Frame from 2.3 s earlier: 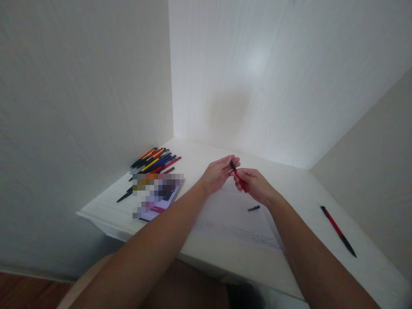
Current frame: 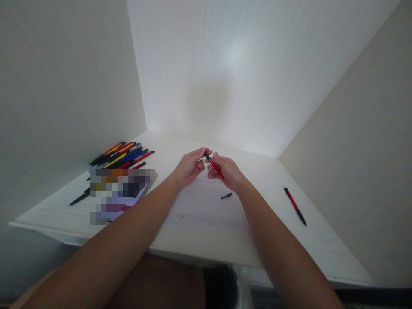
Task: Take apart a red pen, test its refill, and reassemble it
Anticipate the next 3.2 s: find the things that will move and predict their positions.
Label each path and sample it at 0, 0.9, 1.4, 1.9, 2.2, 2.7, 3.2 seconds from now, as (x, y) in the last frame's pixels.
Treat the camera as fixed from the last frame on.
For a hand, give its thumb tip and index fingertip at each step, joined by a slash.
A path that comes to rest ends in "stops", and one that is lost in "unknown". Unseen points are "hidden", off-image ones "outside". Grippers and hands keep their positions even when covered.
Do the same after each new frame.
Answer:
red pen with black grip: (214, 166) (234, 160) (229, 159) (231, 160) (230, 161) (227, 166) (227, 167)
small black pen cap with clip: (227, 196) (227, 196) (233, 196) (221, 174) (212, 166) (218, 174) (219, 179)
right hand: (210, 158)/(209, 166) (233, 153)/(233, 157) (227, 157)/(231, 159) (228, 157)/(232, 160) (228, 157)/(230, 161) (225, 163)/(228, 167) (225, 165)/(227, 168)

